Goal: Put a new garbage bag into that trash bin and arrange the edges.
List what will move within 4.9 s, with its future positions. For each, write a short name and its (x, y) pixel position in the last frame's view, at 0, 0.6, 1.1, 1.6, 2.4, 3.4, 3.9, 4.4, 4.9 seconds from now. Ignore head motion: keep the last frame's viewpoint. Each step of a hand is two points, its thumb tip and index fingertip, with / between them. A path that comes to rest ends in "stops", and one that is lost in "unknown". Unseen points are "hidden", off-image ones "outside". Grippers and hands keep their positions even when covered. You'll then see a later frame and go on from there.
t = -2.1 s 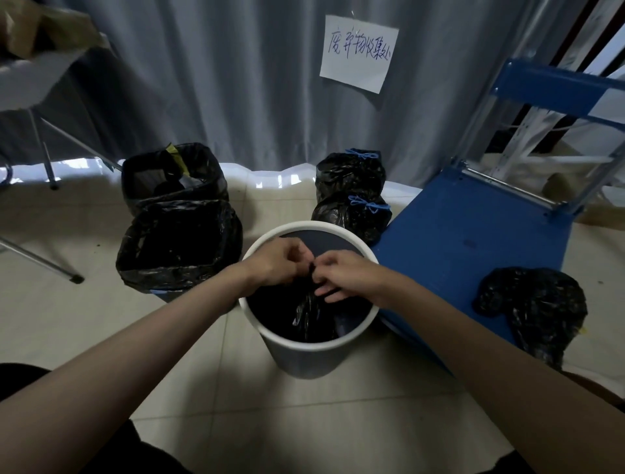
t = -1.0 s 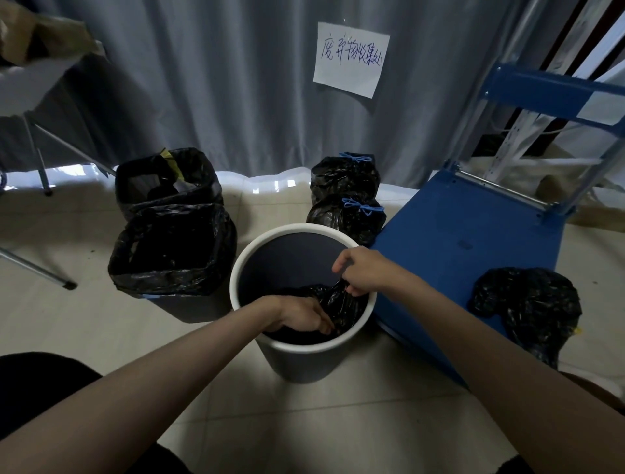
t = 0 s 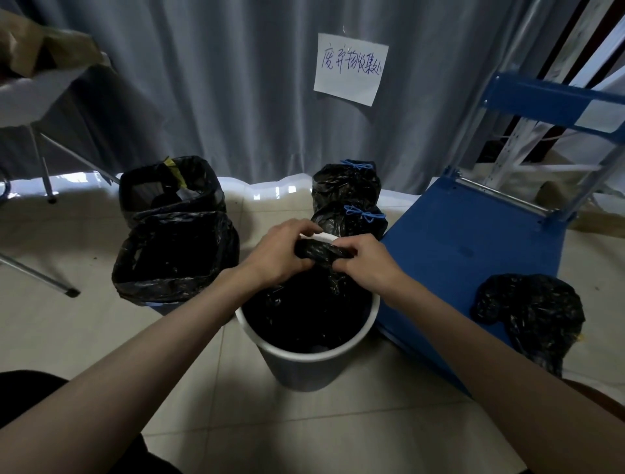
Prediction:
new black garbage bag: (311, 293) (309, 300) (311, 295) (310, 288) (317, 287) (317, 291) (320, 280) stops
left hand: (310, 263)/(320, 231) (321, 269)/(317, 261) (323, 265)/(317, 250) (279, 236)/(275, 225) (294, 234)/(307, 219) (319, 238)/(304, 227) (346, 315)/(342, 293) (351, 298)/(345, 295) (360, 317)/(349, 314)
right hand: (335, 262)/(320, 256) (319, 263)/(319, 257) (357, 254)/(347, 249) (349, 247)/(358, 234) (374, 252)/(365, 239) (385, 277)/(385, 275) (398, 282)/(383, 284) (390, 280)/(369, 267) (367, 316)/(369, 311)

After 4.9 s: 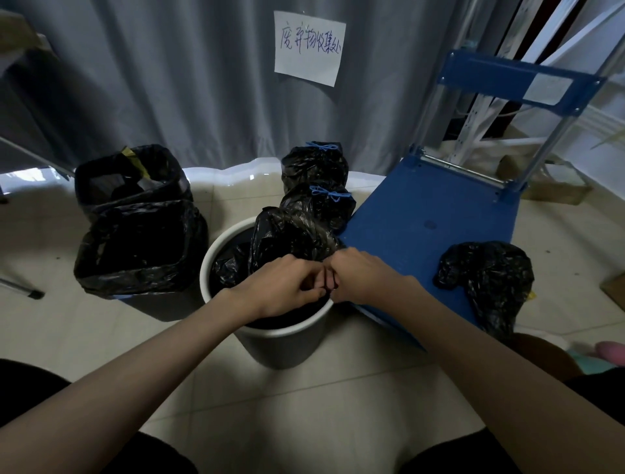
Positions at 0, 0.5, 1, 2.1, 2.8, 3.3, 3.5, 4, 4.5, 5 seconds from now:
new black garbage bag: (283, 259) (284, 262) (289, 270) (288, 279) (289, 280) (277, 277) (276, 279) (275, 277) (269, 281) (274, 277)
left hand: (323, 290)/(313, 288) (297, 311)/(301, 297) (260, 277)/(264, 274) (238, 349)/(242, 341) (248, 281)/(222, 299) (195, 309)/(191, 299) (194, 304)/(185, 298) (194, 277)/(201, 249) (221, 251)/(216, 248) (211, 234)/(215, 236)
right hand: (331, 288)/(332, 284) (344, 304)/(335, 298) (347, 309)/(341, 305) (281, 338)/(293, 319) (288, 340)/(299, 319) (298, 329)/(299, 311) (299, 326)/(298, 311) (283, 335)/(282, 322) (273, 242)/(265, 240) (281, 226)/(272, 205)

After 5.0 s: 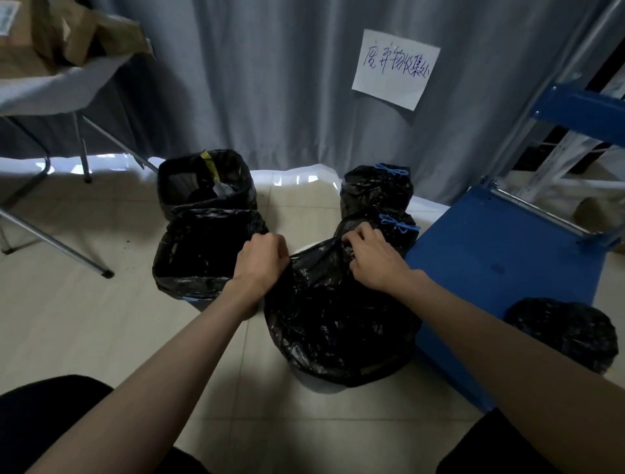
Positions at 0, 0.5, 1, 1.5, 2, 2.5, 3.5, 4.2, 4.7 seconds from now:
left hand: (284, 256)/(286, 257) (286, 248)/(288, 249) (281, 245)/(285, 244) (318, 237)/(318, 238) (314, 237)/(318, 239) (308, 241)/(299, 243) (315, 336)/(313, 295) (411, 333)/(394, 330) (411, 342)/(399, 340)
right hand: (353, 258)/(345, 234) (346, 263)/(340, 245) (358, 251)/(356, 250) (368, 250)/(359, 254) (359, 261)/(365, 246) (364, 281)/(386, 257) (351, 340)/(367, 322) (419, 322)/(411, 327) (401, 330)/(401, 334)

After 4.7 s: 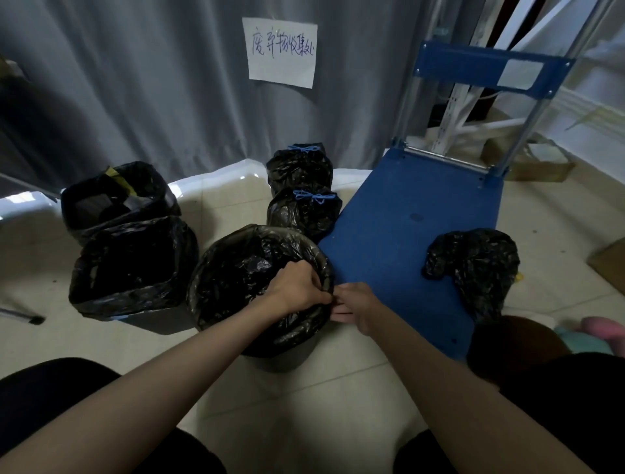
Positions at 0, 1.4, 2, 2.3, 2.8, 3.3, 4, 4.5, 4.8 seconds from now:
round gray trash bin with white rim: (264, 299) (241, 320) (237, 319) (229, 320) (229, 320) (238, 317) (233, 314) (228, 335) (228, 334)
new black garbage bag: (261, 288) (242, 316) (240, 317) (232, 319) (231, 319) (242, 317) (236, 314) (233, 336) (233, 336)
left hand: (330, 297)/(320, 298) (315, 348)/(289, 329) (306, 343)/(301, 332) (300, 350)/(287, 326) (305, 327)/(299, 322) (287, 360)/(292, 340) (307, 325)/(298, 323) (309, 347)/(283, 347) (319, 341)/(303, 337)
right hand: (326, 290)/(327, 294) (313, 316)/(309, 310) (310, 327)/(316, 311) (301, 318)/(302, 307) (307, 314)/(309, 311) (311, 304)/(314, 297) (327, 319)/(319, 319) (312, 304)/(302, 311) (311, 311)/(302, 311)

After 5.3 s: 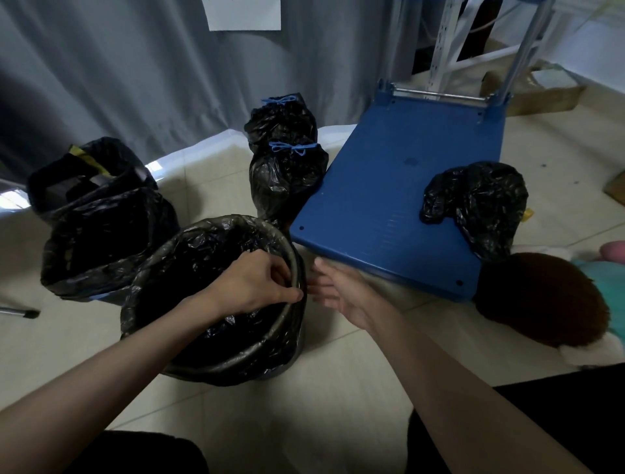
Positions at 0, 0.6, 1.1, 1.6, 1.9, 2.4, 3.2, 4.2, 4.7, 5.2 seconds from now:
round gray trash bin with white rim: (214, 301) (214, 301) (242, 269) (243, 265) (234, 269) (224, 275) (228, 275) (259, 280) (249, 283) (231, 261)
new black garbage bag: (212, 297) (212, 298) (239, 261) (240, 255) (231, 259) (221, 267) (227, 268) (257, 271) (247, 271) (227, 248)
left hand: (304, 293)/(291, 287) (303, 295)/(293, 286) (269, 309)/(280, 296) (301, 280)/(299, 275) (267, 311)/(267, 296) (293, 287)/(273, 285) (289, 296)/(275, 291) (238, 298)/(228, 278) (197, 336)/(184, 261) (188, 293)/(156, 241)
right hand: (313, 265)/(308, 270) (301, 269)/(293, 267) (315, 246)/(304, 255) (318, 267)/(320, 267) (313, 251)/(308, 257) (299, 268)/(292, 267) (313, 248)/(308, 258) (253, 289)/(281, 279) (291, 309)/(284, 252) (269, 271)/(265, 236)

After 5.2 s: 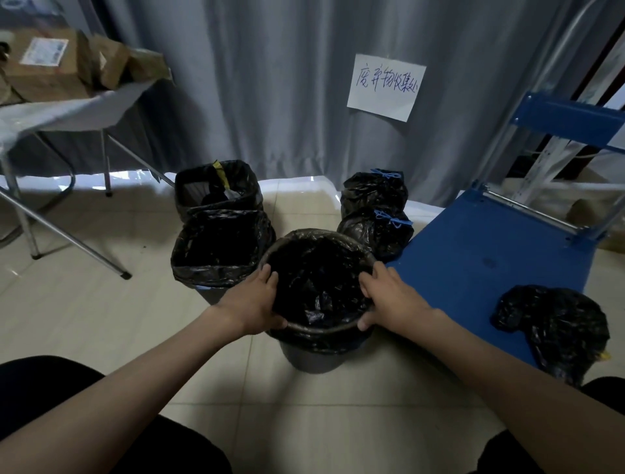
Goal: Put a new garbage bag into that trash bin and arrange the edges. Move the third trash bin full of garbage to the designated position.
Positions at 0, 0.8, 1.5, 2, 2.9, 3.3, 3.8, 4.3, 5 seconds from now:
round gray trash bin with white rim: (318, 299) (316, 262) (305, 233) (305, 226) stops
new black garbage bag: (318, 286) (315, 244) (303, 218) (304, 212) stops
square trash bin full of garbage: (218, 190) (218, 190) (218, 190) (218, 190) (159, 212) (120, 234) (96, 301) (126, 330) (255, 352)
left hand: (290, 317)/(276, 264) (308, 296)/(284, 258) (290, 261)/(270, 224) (219, 199)/(211, 197) (121, 218)/(115, 215) (76, 260)/(64, 254) (19, 341)/(11, 327) (47, 357)/(37, 355) (204, 389)/(188, 361)
right hand: (359, 323)/(366, 293) (352, 305)/(357, 256) (327, 268)/(333, 228) (262, 194)/(268, 186) (189, 203)/(192, 201) (156, 231)/(159, 228) (144, 285)/(138, 289) (173, 318)/(166, 316) (303, 374)/(304, 340)

